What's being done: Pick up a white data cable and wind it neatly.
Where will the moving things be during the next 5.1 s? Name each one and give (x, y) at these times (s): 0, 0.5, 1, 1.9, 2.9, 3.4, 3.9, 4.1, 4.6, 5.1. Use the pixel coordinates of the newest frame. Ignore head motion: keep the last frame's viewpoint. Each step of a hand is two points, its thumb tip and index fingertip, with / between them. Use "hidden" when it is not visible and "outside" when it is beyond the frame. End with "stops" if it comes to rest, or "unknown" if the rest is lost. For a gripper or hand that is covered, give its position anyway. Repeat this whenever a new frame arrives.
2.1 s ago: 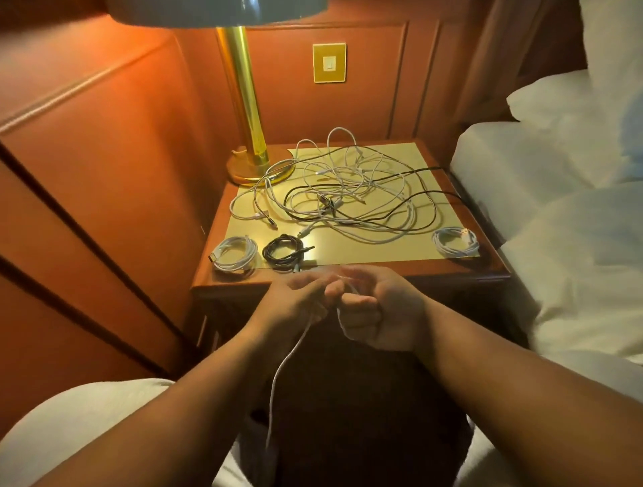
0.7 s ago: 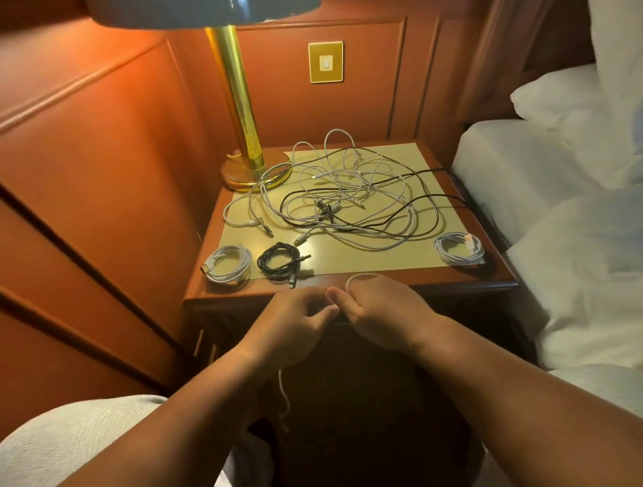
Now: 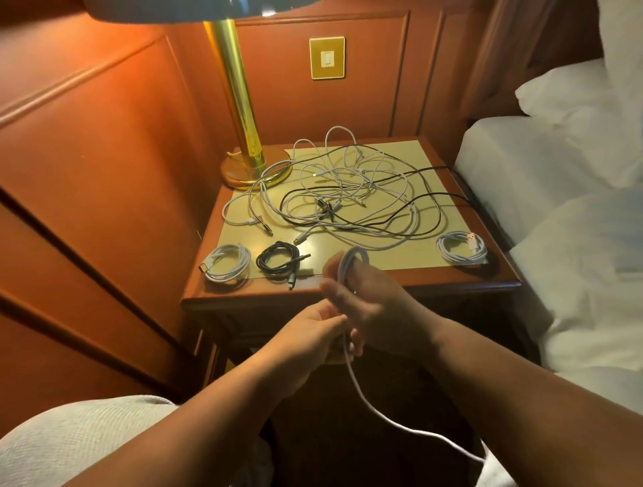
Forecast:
white data cable: (349, 269) (347, 296) (329, 328) (340, 299) (330, 282) (329, 274) (336, 275) (337, 272) (350, 266) (345, 274)
left hand: (356, 312)/(368, 321) (339, 310)/(343, 313) (333, 281)/(364, 293) (337, 301)/(350, 286) (316, 286)/(317, 267) (313, 274)/(311, 245) (329, 297)/(318, 258) (314, 296)/(306, 273) (311, 290)/(319, 271) (316, 280)/(336, 278)
right hand: (320, 281)/(326, 291) (325, 290)/(336, 324) (342, 270)/(354, 298) (352, 257)/(367, 291) (339, 271)/(331, 297) (341, 268)/(332, 289) (350, 265)/(342, 284) (354, 262)/(347, 278) (370, 255)/(361, 261) (356, 277)/(335, 279)

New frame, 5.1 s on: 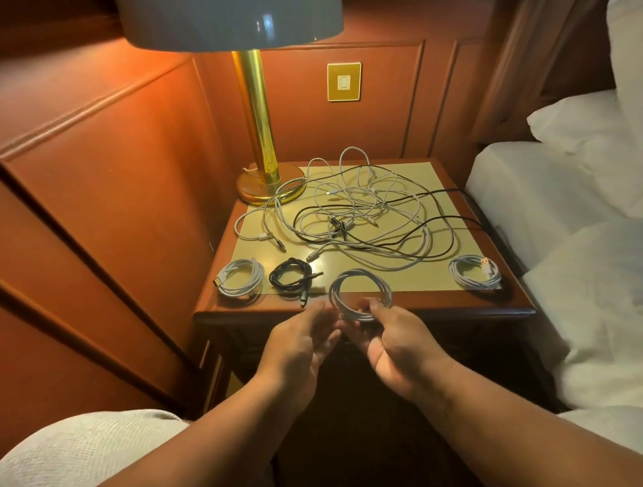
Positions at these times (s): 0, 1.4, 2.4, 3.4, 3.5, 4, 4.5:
white data cable: (360, 295) (338, 303) (348, 301) (356, 313) (356, 313) (349, 317) (350, 310)
left hand: (330, 301)/(350, 300) (331, 311)/(355, 306) (340, 295)/(353, 309) (331, 292)/(344, 294) (328, 292)/(339, 289) (325, 296)/(336, 294) (329, 296)/(343, 286)
right hand: (370, 298)/(348, 300) (347, 301)/(346, 308) (346, 309)/(339, 307) (366, 281)/(355, 292) (365, 279)/(355, 292) (366, 281)/(353, 288) (364, 275)/(349, 282)

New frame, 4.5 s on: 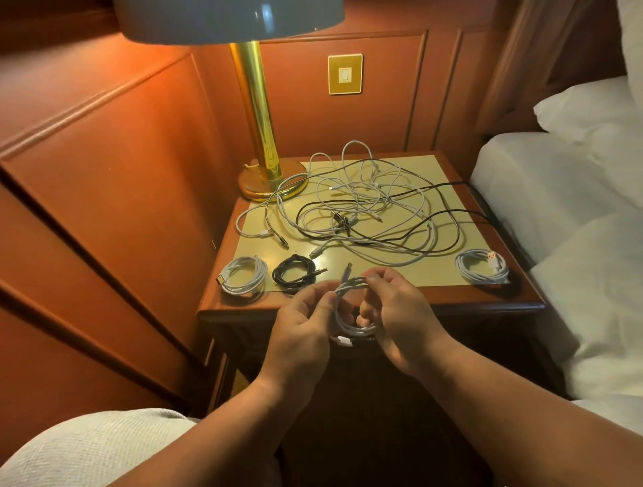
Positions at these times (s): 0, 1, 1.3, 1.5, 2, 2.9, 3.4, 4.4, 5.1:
white data cable: (355, 307) (352, 308) (351, 312) (369, 315) (370, 316) (354, 278) (354, 264) stops
white data cable: (376, 247) (376, 247) (376, 247) (376, 247) (376, 247) (374, 242) (415, 230) (448, 257) (493, 209)
left hand: (333, 293)/(347, 282) (348, 305)/(340, 282) (355, 321)/(354, 283) (365, 324)/(356, 289) (352, 313)/(357, 292) (332, 230)/(326, 231) (415, 217)/(407, 226) (430, 221)/(428, 222) (417, 224)/(416, 220)
right hand: (369, 271)/(353, 279) (357, 269)/(351, 281) (354, 274)/(350, 286) (375, 273)/(368, 290) (381, 304)/(380, 287) (361, 268)/(370, 246) (420, 205)/(406, 220) (463, 209)/(470, 221) (527, 172)/(487, 180)

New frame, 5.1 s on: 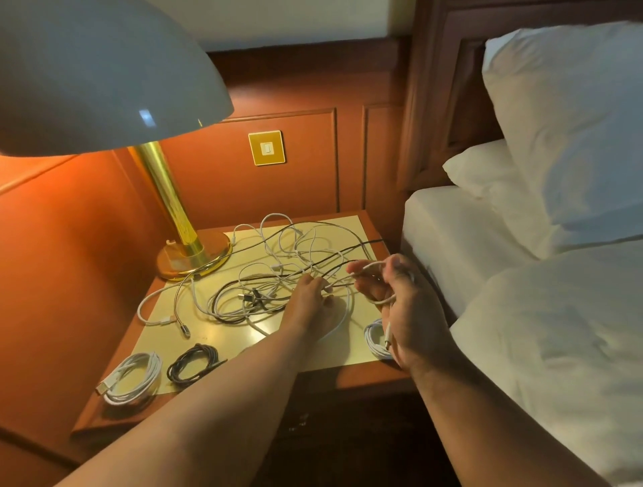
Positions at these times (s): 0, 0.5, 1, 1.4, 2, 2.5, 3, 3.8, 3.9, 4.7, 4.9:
white data cable: (377, 286) (356, 321) (369, 286) (389, 266) (394, 270) (369, 325) (388, 287) (368, 312) (362, 322) (386, 286) (385, 283)
tangle of black and white cables: (281, 273) (281, 273) (281, 273) (281, 273) (281, 273) (281, 273) (281, 273) (281, 273) (281, 273) (281, 273) (289, 260)
left hand: (330, 294)/(330, 289) (345, 288)/(333, 284) (331, 286)/(329, 272) (324, 280)/(321, 275) (320, 281)/(319, 277) (329, 283)/(318, 265) (323, 284)/(314, 260) (323, 279)/(314, 272) (325, 279)/(317, 273) (324, 281)/(323, 281) (321, 267)/(321, 281)
right hand: (390, 255)/(355, 265) (339, 324)/(349, 319) (384, 263)/(360, 262) (416, 247)/(382, 250) (417, 237)/(389, 254) (337, 308)/(344, 323) (414, 251)/(384, 256) (349, 323)/(362, 303) (356, 330)/(362, 319) (389, 243)/(372, 260) (391, 243)/(377, 254)

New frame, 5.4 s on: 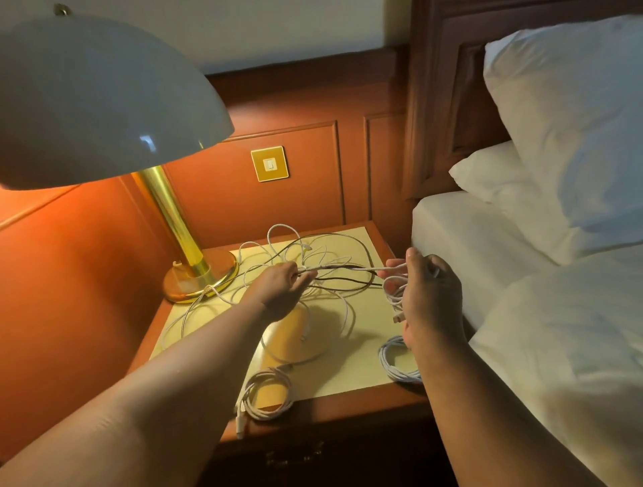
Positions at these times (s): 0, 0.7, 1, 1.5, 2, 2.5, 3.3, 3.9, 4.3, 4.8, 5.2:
white data cable: (396, 288) (386, 286) (386, 288) (376, 289) (348, 307) outside outside (230, 459) outside (248, 475) (268, 435)
tangle of black and white cables: (299, 267) (291, 279) (289, 279) (288, 266) (276, 286) stops
left hand: (315, 271)/(298, 285) (290, 277)/(277, 264) (336, 352)/(323, 293) (309, 293)/(300, 281) (288, 270)/(314, 319) (152, 342)/(115, 400) (165, 476)/(197, 481) (224, 449)/(222, 441) (212, 434)/(255, 452) outside/(268, 483) outside
right hand: (418, 246)/(400, 258) (414, 237)/(388, 253) (411, 237)/(384, 253) (400, 239)/(376, 255) (363, 250)/(340, 272) outside/(319, 417) outside (214, 424)/(223, 486) (204, 438)/outside (274, 375)/(234, 362) (247, 450)/(261, 475)

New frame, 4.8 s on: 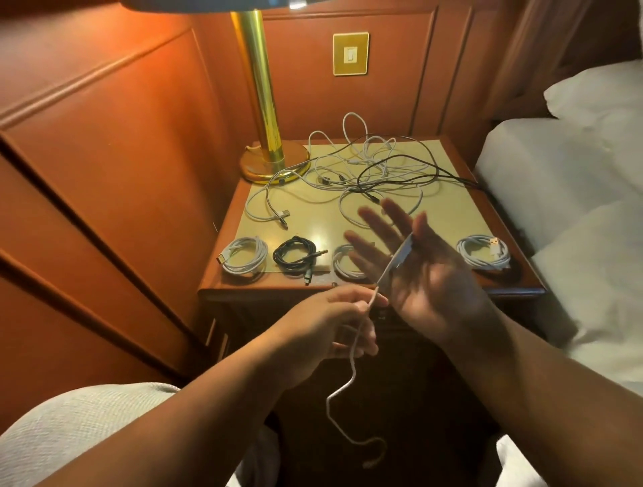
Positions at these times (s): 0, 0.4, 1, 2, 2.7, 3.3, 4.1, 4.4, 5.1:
white data cable: (377, 291) (379, 275) (374, 306) (357, 330) (352, 327) (371, 289) (369, 271) (362, 271) (350, 276)
left hand: (366, 306)/(387, 303) (365, 311)/(377, 310) (369, 282)/(386, 280) (377, 280)/(383, 303) (365, 301)/(375, 304) (369, 295)/(382, 290) (344, 269)/(354, 269) (335, 264)/(345, 271) (354, 281)/(353, 250)
right hand: (416, 214)/(374, 203) (361, 284)/(366, 305) (370, 253)/(331, 269) (356, 266)/(382, 308) (372, 248)/(367, 282) (393, 235)/(412, 277) (392, 249)/(374, 263) (385, 255)/(368, 269) (373, 254)/(359, 283)

